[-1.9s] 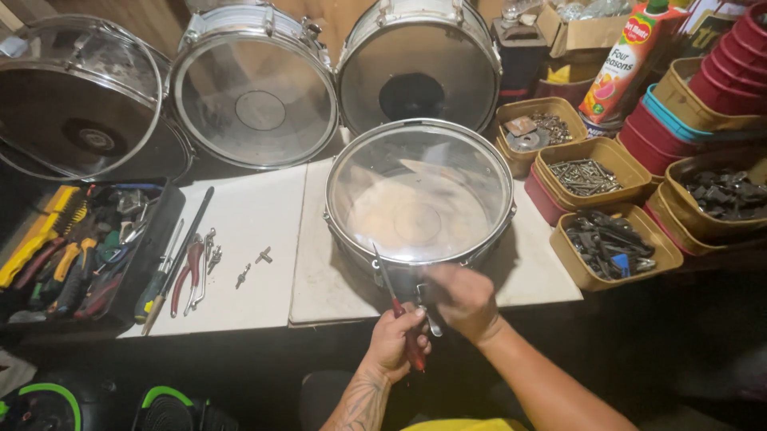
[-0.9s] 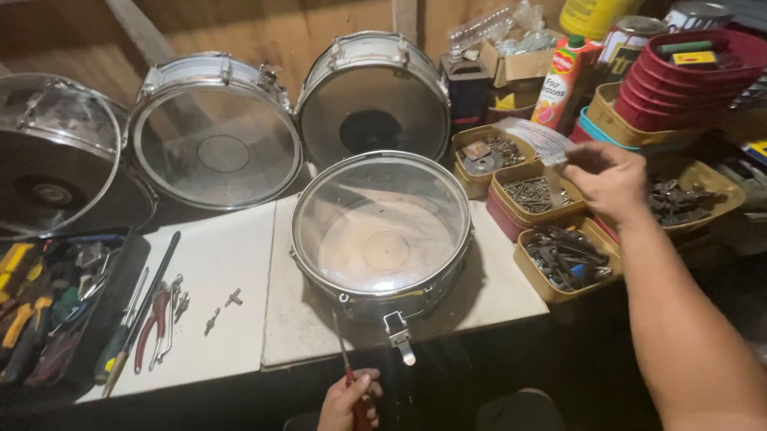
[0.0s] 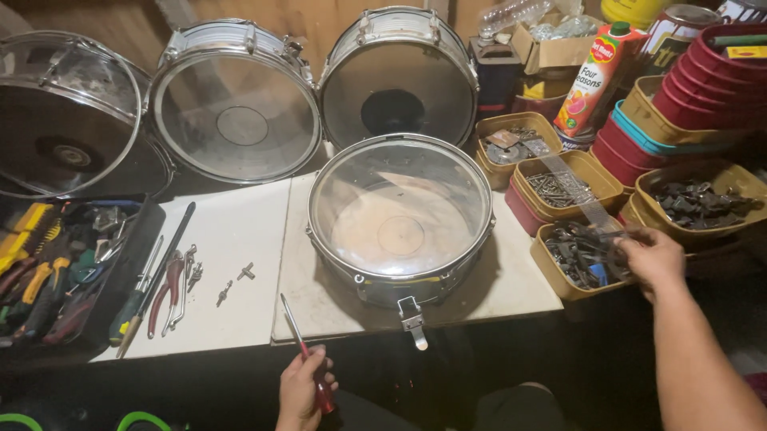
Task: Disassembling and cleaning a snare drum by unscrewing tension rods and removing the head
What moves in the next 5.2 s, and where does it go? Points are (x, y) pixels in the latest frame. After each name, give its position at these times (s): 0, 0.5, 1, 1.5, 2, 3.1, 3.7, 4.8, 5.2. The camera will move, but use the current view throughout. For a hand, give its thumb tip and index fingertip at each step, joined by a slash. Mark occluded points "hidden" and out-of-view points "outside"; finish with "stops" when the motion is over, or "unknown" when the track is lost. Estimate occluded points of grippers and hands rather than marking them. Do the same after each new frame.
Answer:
snare drum with clear head: (401, 215) (401, 215) (401, 215) (401, 215) (401, 215) (401, 215) (407, 228) stops
red-handled screwdriver: (308, 357) (261, 324) (192, 296) (209, 307) stops
metal tension rod: hidden hidden hidden hidden hidden (278, 250) (354, 284) (363, 296) (365, 294)
left hand: (323, 350)/(323, 350) (274, 333)/(274, 333) (195, 316)/(201, 311) (200, 271)/(206, 272) (210, 256)/(213, 245) (280, 258)/(279, 242) (355, 290)/(353, 283) (365, 301)/(368, 291) (365, 299)/(368, 291)
right hand: (615, 240)/(623, 230) (595, 234)/(607, 220) (474, 271)/(473, 242) (484, 262)/(484, 239) (500, 255)/(502, 246) (417, 317)/(403, 334) (405, 285)/(402, 297) (406, 287)/(399, 306) (407, 287)/(397, 308)

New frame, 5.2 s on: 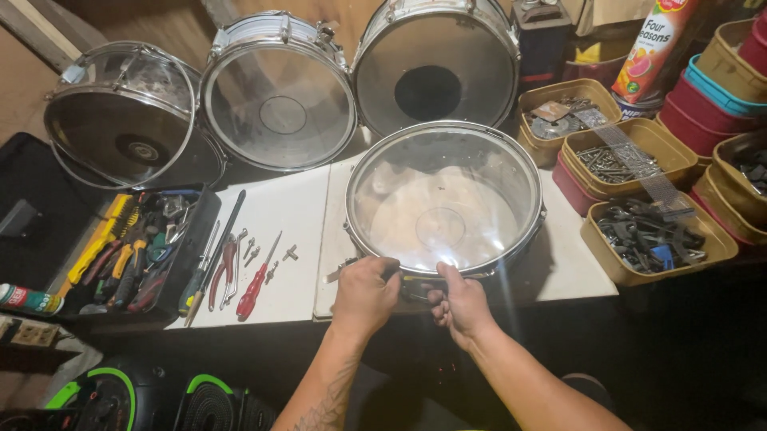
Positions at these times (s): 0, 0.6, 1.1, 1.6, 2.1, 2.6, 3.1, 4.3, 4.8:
left hand: (397, 274)/(400, 267) (397, 273)/(398, 268) (397, 270)/(386, 271) (397, 268)/(385, 272) (390, 275)/(400, 268) (406, 280)/(393, 274) stops

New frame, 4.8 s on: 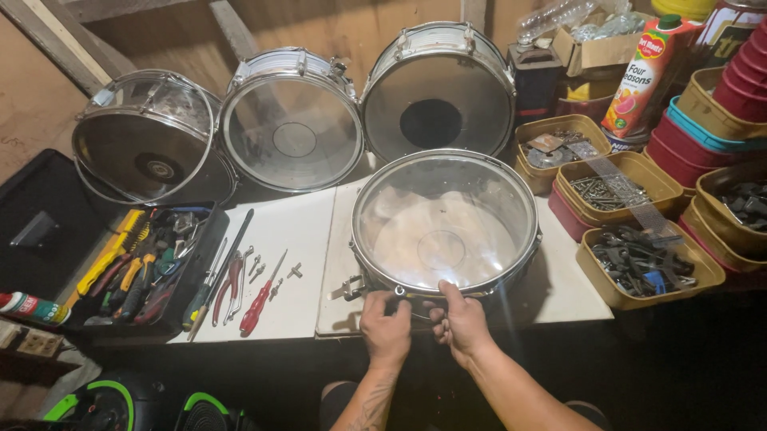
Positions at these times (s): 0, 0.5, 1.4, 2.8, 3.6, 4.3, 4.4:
metal tension rod: (400, 290) (400, 291) (399, 290) (402, 291) (397, 292) (378, 271) (378, 271)
left hand: (400, 301)/(398, 296) (405, 302)/(398, 301) (402, 302)/(399, 299) (399, 303)/(397, 294) (401, 302)/(397, 292) (248, 294)/(247, 286) (236, 288)/(245, 277)
right hand: (442, 282)/(427, 305) (441, 280)/(428, 304) (441, 280)/(427, 304) (443, 281)/(427, 304) (443, 281)/(435, 303) (513, 259)/(524, 281) (511, 260)/(513, 280)

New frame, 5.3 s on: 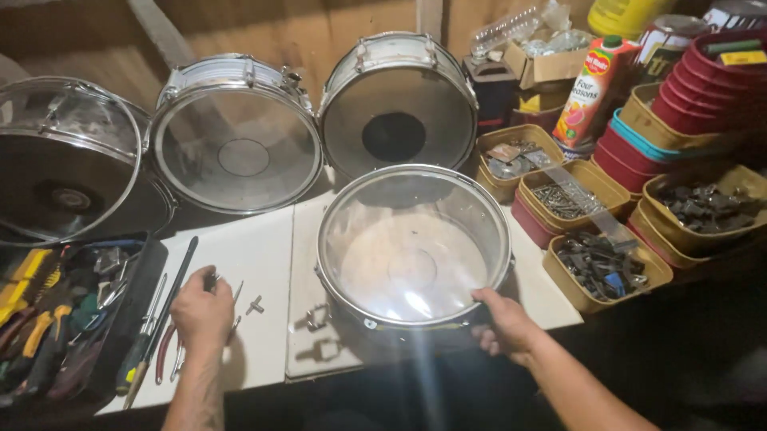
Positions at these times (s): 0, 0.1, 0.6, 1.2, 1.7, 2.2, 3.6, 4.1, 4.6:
snare drum with clear head: (415, 254) (411, 252) (412, 252) (417, 251) (420, 250) (420, 249) (427, 244) stops
metal tension rod: (216, 277) (236, 278) (419, 324) (439, 324) (442, 324) (444, 322) (406, 317) (404, 314) (401, 312)
left hand: (220, 281)/(212, 269) (240, 285)/(229, 273) (419, 331)/(415, 319) (431, 328)/(437, 315) (438, 329)/(438, 318) (437, 329)/(441, 317) (393, 337)/(382, 317) (407, 327)/(407, 318) (406, 326)/(400, 324)
right hand: (473, 292)/(471, 305) (464, 292)/(462, 317) (441, 300)/(447, 321) (441, 300)/(450, 317) (444, 300)/(452, 319) (444, 300)/(452, 319) (432, 298)/(436, 313) (428, 296)/(430, 324) (428, 296)/(430, 324)

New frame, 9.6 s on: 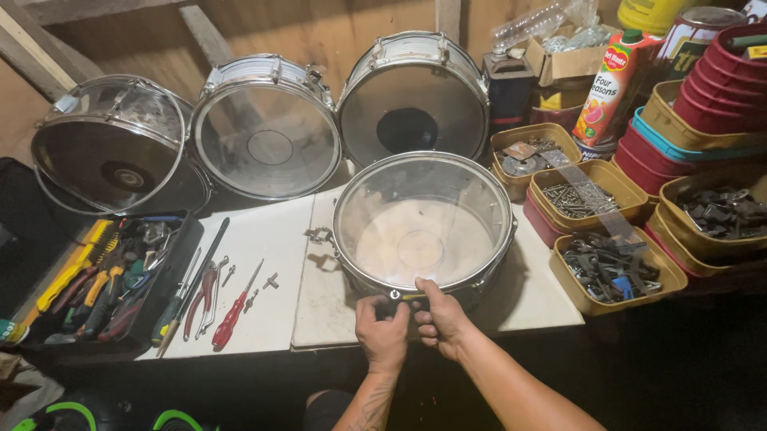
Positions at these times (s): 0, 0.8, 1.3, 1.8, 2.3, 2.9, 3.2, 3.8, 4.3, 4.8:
snare drum with clear head: (422, 229) (424, 229) (425, 228) (424, 228) (421, 227) (421, 231) (415, 241) (400, 247) stops
metal tension rod: (251, 300) (251, 300) (251, 300) hidden hidden (333, 313) (345, 319) (395, 304) (414, 315) (419, 312)
left hand: (396, 305)/(392, 303) (399, 304)/(392, 303) (393, 307)/(394, 299) (244, 280)/(247, 267) (256, 297)/(260, 291) (335, 327)/(334, 322) (345, 327)/(344, 325) (403, 314)/(401, 312) (411, 321)/(412, 327) (414, 317)/(415, 322)
right hand: (419, 278)/(419, 304) (419, 278)/(419, 304) (419, 277)/(419, 305) (420, 277)/(420, 304) (424, 278)/(421, 308) (488, 247)/(492, 268) (470, 275)/(471, 291) (428, 294)/(435, 309) stops

